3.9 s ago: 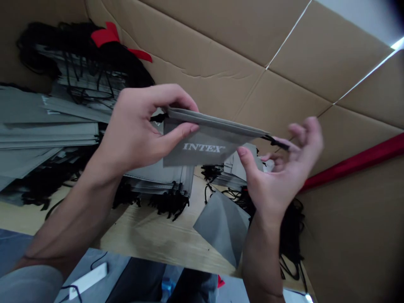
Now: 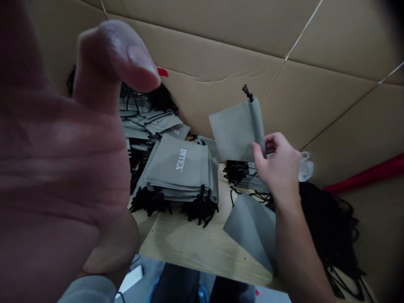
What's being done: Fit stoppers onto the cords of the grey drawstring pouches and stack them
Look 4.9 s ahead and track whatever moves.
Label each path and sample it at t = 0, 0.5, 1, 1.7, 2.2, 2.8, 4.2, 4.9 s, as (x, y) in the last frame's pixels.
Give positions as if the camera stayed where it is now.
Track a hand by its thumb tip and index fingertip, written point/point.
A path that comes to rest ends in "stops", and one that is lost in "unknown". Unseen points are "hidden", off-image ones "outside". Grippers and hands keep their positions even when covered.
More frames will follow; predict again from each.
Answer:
grey drawstring pouch: (237, 132) (228, 166) (240, 207) (256, 217) (256, 208) (234, 223) (238, 212) (245, 221)
right hand: (253, 145)/(258, 146) (264, 168)/(267, 165) (244, 187)/(245, 175) (258, 180)/(292, 174) (282, 170)/(283, 174) (275, 178)/(278, 175) (274, 181)/(267, 185) (270, 184)/(272, 185)

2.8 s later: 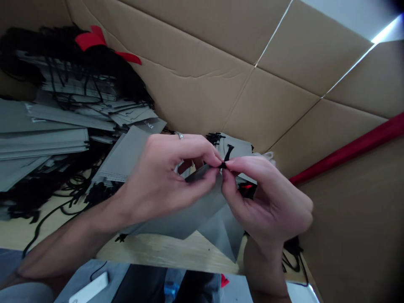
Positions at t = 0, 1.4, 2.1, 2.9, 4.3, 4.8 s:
grey drawstring pouch: (180, 215) (192, 205) (195, 213) (197, 209) (200, 204) (208, 212)
left hand: (220, 167)/(219, 172) (210, 169)/(216, 177) (212, 175)/(215, 182) (214, 172)/(216, 180) (214, 170)/(214, 178) (217, 172)/(219, 176)
right hand: (227, 171)/(222, 168) (227, 175)/(219, 178) (225, 178)/(222, 178) (227, 177)/(222, 174) (229, 176)/(225, 176) (230, 173)/(229, 173)

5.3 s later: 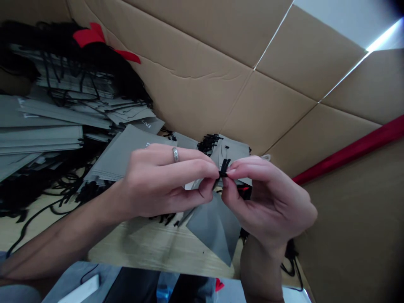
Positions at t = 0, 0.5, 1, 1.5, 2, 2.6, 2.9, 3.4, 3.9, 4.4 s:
grey drawstring pouch: (193, 210) (201, 212) (189, 207) (182, 209) (174, 209) (161, 214) (164, 212) (156, 249) (173, 209) (191, 222)
left hand: (213, 171)/(214, 181) (215, 175)/(213, 184) (210, 166)/(218, 175) (193, 170)/(202, 191) (198, 163)/(200, 181) (191, 167)/(192, 187) (189, 169)/(190, 191) (195, 193)/(196, 218) (203, 174)/(205, 184) (211, 176)/(218, 181)
right hand: (227, 175)/(226, 180) (229, 175)/(230, 179) (221, 185)/(236, 163) (209, 193)/(220, 186) (208, 192)/(216, 177) (205, 205)/(214, 174) (199, 197)/(208, 184) (210, 234)/(219, 196) (210, 190)/(222, 174) (220, 175)/(241, 163)

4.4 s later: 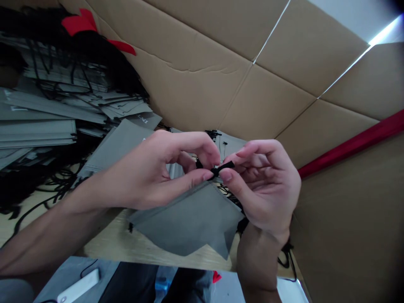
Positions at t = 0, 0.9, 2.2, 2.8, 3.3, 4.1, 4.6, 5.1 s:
grey drawstring pouch: (186, 217) (200, 194) (208, 205) (203, 217) (187, 210) (171, 212) (178, 204) (167, 203)
left hand: (207, 171)/(214, 176) (215, 165)/(215, 168) (214, 163)/(215, 173) (214, 170)/(214, 171) (212, 167)/(211, 183) (203, 163)/(201, 177) (209, 170)/(202, 177) (197, 166)/(187, 176)
right hand: (216, 170)/(238, 157) (225, 169)/(221, 169) (227, 167)/(220, 168) (228, 168)/(227, 169) (220, 182)/(231, 162) (220, 191)/(227, 163) (222, 172)/(225, 170) (212, 187)/(216, 164)

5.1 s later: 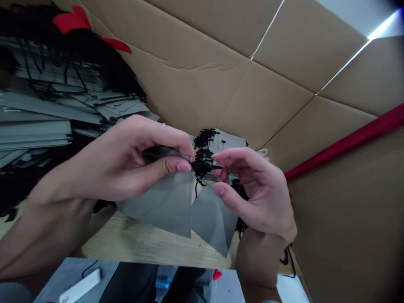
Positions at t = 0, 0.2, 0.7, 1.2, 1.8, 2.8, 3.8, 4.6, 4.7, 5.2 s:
grey drawstring pouch: (161, 204) (167, 200) (175, 192) (167, 203) (174, 215) (150, 234) (149, 232) (159, 213) (161, 210) (171, 202)
grey INTEX pouch without cord: (215, 221) (215, 221) (215, 221) (215, 221) (215, 221) (215, 221) (215, 221) (217, 231) (213, 235) (215, 227)
left hand: (192, 165)/(182, 176) (195, 165)/(185, 177) (202, 169)/(198, 174) (200, 167)/(197, 176) (191, 183)/(198, 186) (207, 191)/(190, 195) (205, 184)/(192, 184) (204, 170)/(190, 167) (202, 166)/(195, 168) (201, 158)/(195, 166)
right hand: (208, 186)/(211, 163) (208, 176)/(212, 165) (208, 173)/(214, 174) (200, 187)/(208, 169) (203, 188)/(208, 187) (195, 207)/(208, 186) (197, 193)/(207, 169) (198, 187)/(202, 181) (196, 188)/(199, 181) (210, 173)/(216, 179)

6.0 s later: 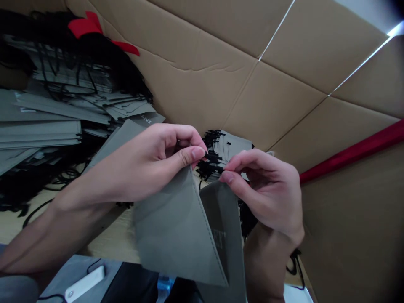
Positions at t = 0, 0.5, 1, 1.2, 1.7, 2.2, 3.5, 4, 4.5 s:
grey drawstring pouch: (177, 229) (167, 227) (163, 223) (164, 220) (180, 204) (199, 196) (192, 200) (183, 205) (200, 210)
grey INTEX pouch without cord: (226, 237) (221, 237) (222, 237) (223, 239) (226, 208) (223, 232) stops
left hand: (217, 159)/(203, 166) (219, 161)/(201, 168) (216, 165)/(200, 171) (210, 157)/(201, 170) (217, 166)/(210, 173) (218, 162)/(222, 164) (212, 169)/(210, 176) (206, 173)/(207, 180) (211, 170)/(212, 179)
right hand: (216, 175)/(224, 176) (216, 173)/(227, 175) (218, 172)/(225, 177) (214, 177)/(226, 177) (228, 163)/(227, 165) (221, 168)/(221, 163) (223, 172)/(221, 176) (221, 176)/(219, 182) (225, 170)/(224, 171)

